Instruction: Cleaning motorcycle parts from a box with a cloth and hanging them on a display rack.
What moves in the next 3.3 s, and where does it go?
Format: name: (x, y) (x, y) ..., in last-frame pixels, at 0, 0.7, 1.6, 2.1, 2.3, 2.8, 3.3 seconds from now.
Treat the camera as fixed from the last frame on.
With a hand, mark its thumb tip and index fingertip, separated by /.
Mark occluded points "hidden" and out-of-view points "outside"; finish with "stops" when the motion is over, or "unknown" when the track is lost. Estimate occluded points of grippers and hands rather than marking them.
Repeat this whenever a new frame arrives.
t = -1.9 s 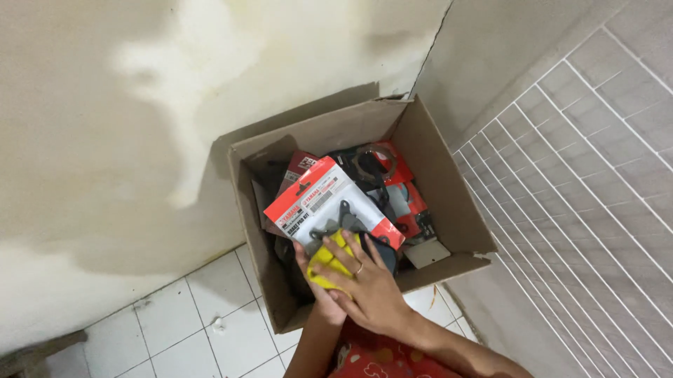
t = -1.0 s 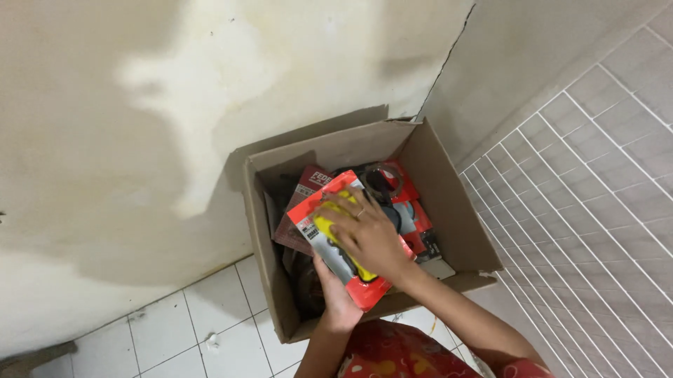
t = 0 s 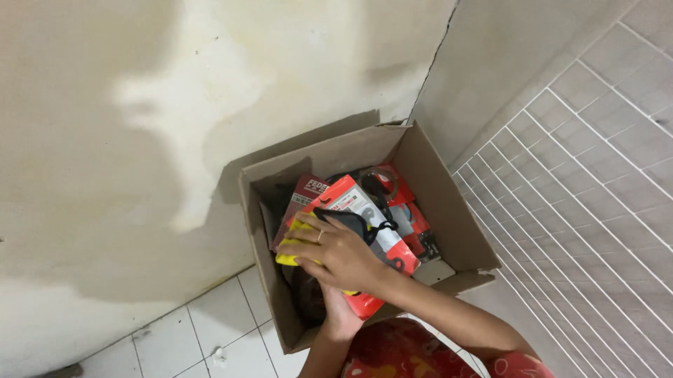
red and white Yamaha brake pad package: (355, 245) (339, 240) (355, 252) (360, 243) (363, 235) (319, 257) (335, 253)
yellow and grey cloth: (313, 242) (323, 284) (366, 224) (423, 259) (423, 258) (351, 310) (342, 300)
left hand: (315, 257)/(352, 236) (312, 275)/(334, 249) (325, 257)/(353, 240) (322, 251)/(352, 233) (331, 247)/(346, 231) (322, 256)/(339, 228) (329, 255)/(350, 231)
right hand: (299, 261)/(283, 246) (317, 319)/(294, 303) (357, 206)/(349, 187) (412, 251)/(412, 221) (409, 251)/(415, 221) (364, 321)/(342, 299) (335, 333)/(316, 310)

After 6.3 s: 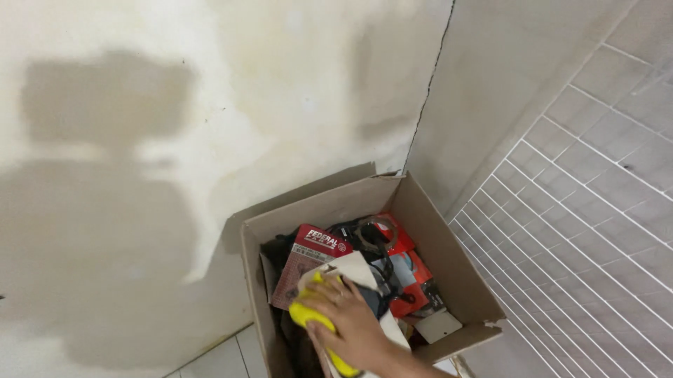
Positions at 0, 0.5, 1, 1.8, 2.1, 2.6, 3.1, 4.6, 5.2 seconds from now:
red and white Yamaha brake pad package: hidden (346, 314) (333, 309) (314, 313) (312, 298) (321, 303) (344, 313) (341, 318) (337, 310)
yellow and grey cloth: (326, 315) (330, 282) (330, 298) (335, 330) (318, 340) (321, 285) (309, 293) (314, 298) (380, 312)
right hand: (315, 325)/(305, 301) (318, 276)/(313, 250) (322, 303)/(313, 273) (323, 350)/(312, 324) (307, 373)/(290, 346) (306, 301)/(296, 275) (298, 305)/(290, 286) (305, 308)/(295, 279) (379, 297)/(389, 269)

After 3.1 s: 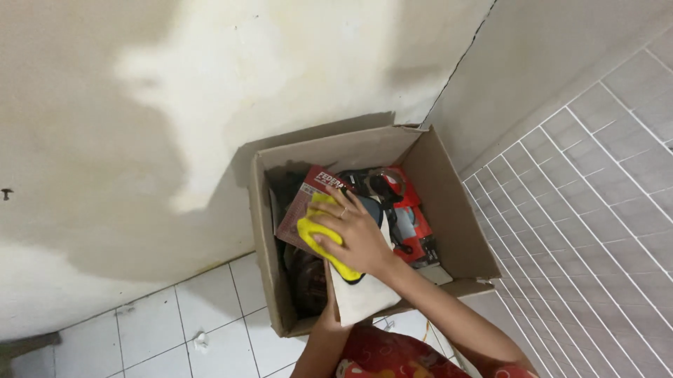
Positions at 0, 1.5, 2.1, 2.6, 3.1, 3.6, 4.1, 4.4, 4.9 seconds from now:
red and white Yamaha brake pad package: (355, 257) (353, 262) (353, 254) (387, 261) (377, 260) (357, 239) (343, 248) (354, 254) (338, 244)
yellow and grey cloth: (329, 233) (334, 239) (398, 261) (434, 250) (426, 259) (416, 278) (389, 311) (383, 281) (390, 329)
left hand: (333, 246)/(365, 232) (322, 250)/(346, 231) (324, 266)/(353, 240) (366, 266)/(358, 244) (357, 263)/(343, 237) (337, 250)/(312, 228) (323, 271)/(359, 219) (320, 262)/(368, 231) (305, 258)/(353, 207)
right hand: (317, 243)/(309, 223) (324, 247)/(316, 217) (400, 247)/(412, 221) (433, 232)/(435, 218) (420, 244)/(424, 223) (409, 267)/(418, 246) (387, 312)/(385, 283) (371, 273)/(368, 245) (374, 312)/(370, 282)

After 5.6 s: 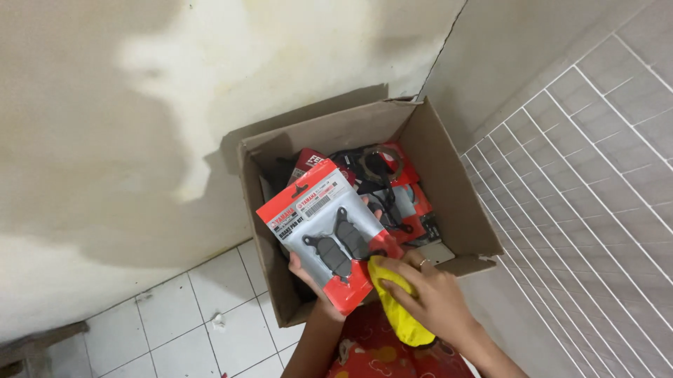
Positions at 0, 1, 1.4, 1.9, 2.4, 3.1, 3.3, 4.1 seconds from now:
red and white Yamaha brake pad package: (328, 235) (328, 231) (329, 232) (325, 234) (333, 238) (354, 244) (354, 238) (372, 251)
yellow and grey cloth: (400, 300) (389, 296) (382, 300) (390, 291) (408, 286) (367, 228) (353, 256) (361, 203)
left hand: (286, 250)/(337, 194) (291, 247)/(339, 197) (293, 248)/(344, 196) (289, 248)/(334, 199) (292, 245)/(343, 199) (311, 245)/(352, 215) (319, 245)/(370, 222) (346, 253)/(389, 237)
right hand: (385, 287)/(379, 259) (368, 287)/(367, 258) (369, 303)/(360, 282) (373, 292)/(367, 272) (398, 277)/(396, 256) (360, 231)/(356, 206) (350, 264)/(343, 242) (352, 220)/(350, 198)

